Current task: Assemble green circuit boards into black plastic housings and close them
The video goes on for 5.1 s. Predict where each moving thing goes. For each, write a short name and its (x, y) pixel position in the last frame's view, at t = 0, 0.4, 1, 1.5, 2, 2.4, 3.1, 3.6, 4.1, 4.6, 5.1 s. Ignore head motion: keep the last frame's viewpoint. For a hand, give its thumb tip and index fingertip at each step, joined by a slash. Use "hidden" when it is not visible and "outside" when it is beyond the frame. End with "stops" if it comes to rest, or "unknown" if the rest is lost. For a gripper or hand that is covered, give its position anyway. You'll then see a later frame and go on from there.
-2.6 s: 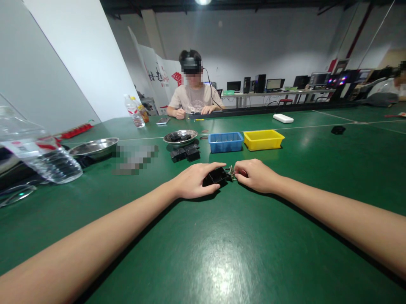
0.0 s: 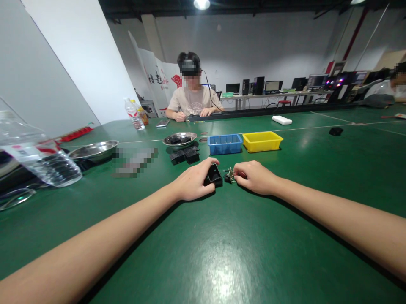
left hand: (213, 185)/(219, 166) (222, 187)/(219, 170) (220, 181)/(219, 170) (215, 178)/(216, 168) (213, 177)/(217, 167) (214, 178)/(216, 167) (213, 177)/(216, 165) (213, 176)/(215, 165) (214, 175)/(215, 165) (214, 176)/(217, 165) (219, 182)/(221, 170)
right hand: (237, 178)/(236, 180) (237, 178)/(236, 181) (237, 178)/(236, 180) (236, 178)/(235, 180) (237, 177)/(236, 180) (237, 178)/(236, 180) (236, 178)/(236, 180) (236, 178)/(236, 180) (237, 178)/(237, 181) (237, 178)/(238, 181) (235, 169)/(237, 173)

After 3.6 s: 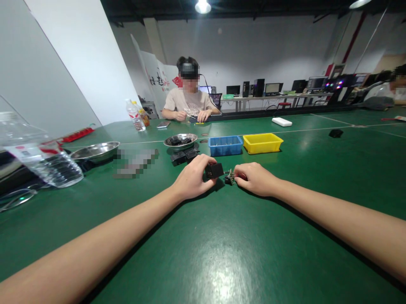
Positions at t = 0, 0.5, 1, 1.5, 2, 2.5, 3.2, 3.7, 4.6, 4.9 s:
black plastic housing: (214, 171) (212, 171) (212, 172) (214, 177) (215, 179) (218, 184) stops
green circuit board: (230, 177) (229, 177) (229, 178) (230, 173) (229, 176) (225, 183) stops
left hand: (214, 177)/(216, 167) (214, 177)/(215, 166) (215, 177)/(217, 166) (220, 183)/(221, 172) (224, 190)/(222, 175) (227, 190)/(223, 179) stops
right hand: (237, 179)/(237, 182) (237, 179)/(237, 182) (237, 179)/(238, 182) (236, 170)/(238, 174) (235, 172)/(237, 176) (232, 178)/(234, 183) stops

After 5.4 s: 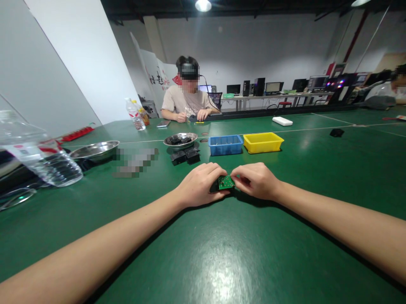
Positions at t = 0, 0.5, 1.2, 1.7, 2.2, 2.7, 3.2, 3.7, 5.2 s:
green circuit board: (226, 182) (226, 182) (225, 183) (225, 183) (225, 177) (222, 173) (222, 173) (222, 174) hidden
black plastic lid: hidden hidden hidden hidden hidden (241, 171) (239, 171) (237, 171) (229, 172)
left hand: (228, 191)/(226, 179) (228, 191)/(226, 179) (227, 191)/(225, 179) (228, 191)/(226, 179) (227, 188)/(226, 176) (222, 181)/(221, 174) (222, 181)/(221, 174) (222, 181)/(221, 174) (225, 185)/(227, 165)
right hand: (234, 179)/(233, 181) (233, 178)/(234, 182) (233, 179)/(234, 183) (234, 180)/(233, 181) (241, 165)/(239, 167) (241, 173)/(236, 171) (239, 173)/(235, 170) (238, 174)/(231, 165) (237, 171)/(233, 176)

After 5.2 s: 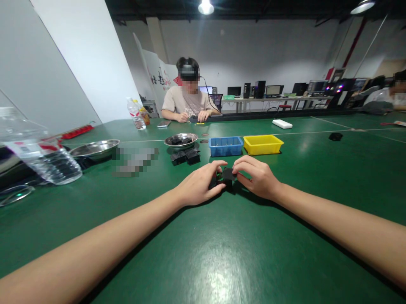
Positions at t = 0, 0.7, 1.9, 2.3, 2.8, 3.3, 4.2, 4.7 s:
left hand: (224, 186)/(228, 167) (225, 183)/(225, 177) (224, 180)/(227, 177) (223, 180)/(225, 172) (222, 177)/(222, 176) (219, 175)/(220, 177) (224, 183)/(222, 178) (223, 183)/(222, 180)
right hand: (237, 173)/(233, 177) (236, 173)/(233, 178) (236, 176)/(233, 178) (237, 171)/(230, 167) (233, 177)/(230, 177) (234, 174)/(231, 177) (232, 183)/(230, 182) (233, 182)/(232, 183)

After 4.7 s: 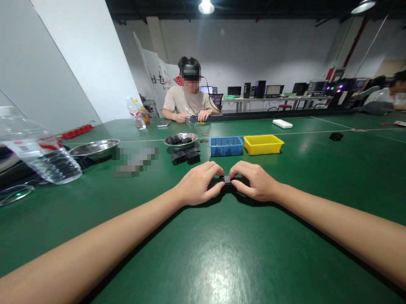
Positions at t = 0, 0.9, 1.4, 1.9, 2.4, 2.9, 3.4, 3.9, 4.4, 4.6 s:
black plastic housing: (227, 184) (228, 185) (228, 185) (229, 185) (230, 184) (214, 169) (200, 162) stops
black plastic lid: (227, 179) (228, 180) (229, 180) (229, 180) (231, 179) (214, 164) (199, 158) stops
steel bowl of black lids: (181, 139) (181, 139) (181, 139) (181, 139) (181, 139) (181, 139) (181, 139) (181, 139) (176, 143) (172, 128)
left hand: (224, 183)/(222, 179) (225, 186)/(230, 180) (225, 186)/(228, 180) (225, 186)/(228, 180) (224, 186)/(228, 185) (209, 169)/(212, 170) (193, 156)/(192, 152) (170, 152)/(175, 145) (166, 153)/(169, 154) (163, 147)/(168, 147)
right hand: (234, 182)/(232, 183) (235, 182)/(232, 180) (234, 183)/(237, 182) (235, 183)/(236, 181) (236, 182)/(237, 185) (237, 173)/(233, 174) (237, 177)/(234, 179) (236, 177)/(234, 181) (237, 177)/(233, 180) (238, 172)/(233, 172)

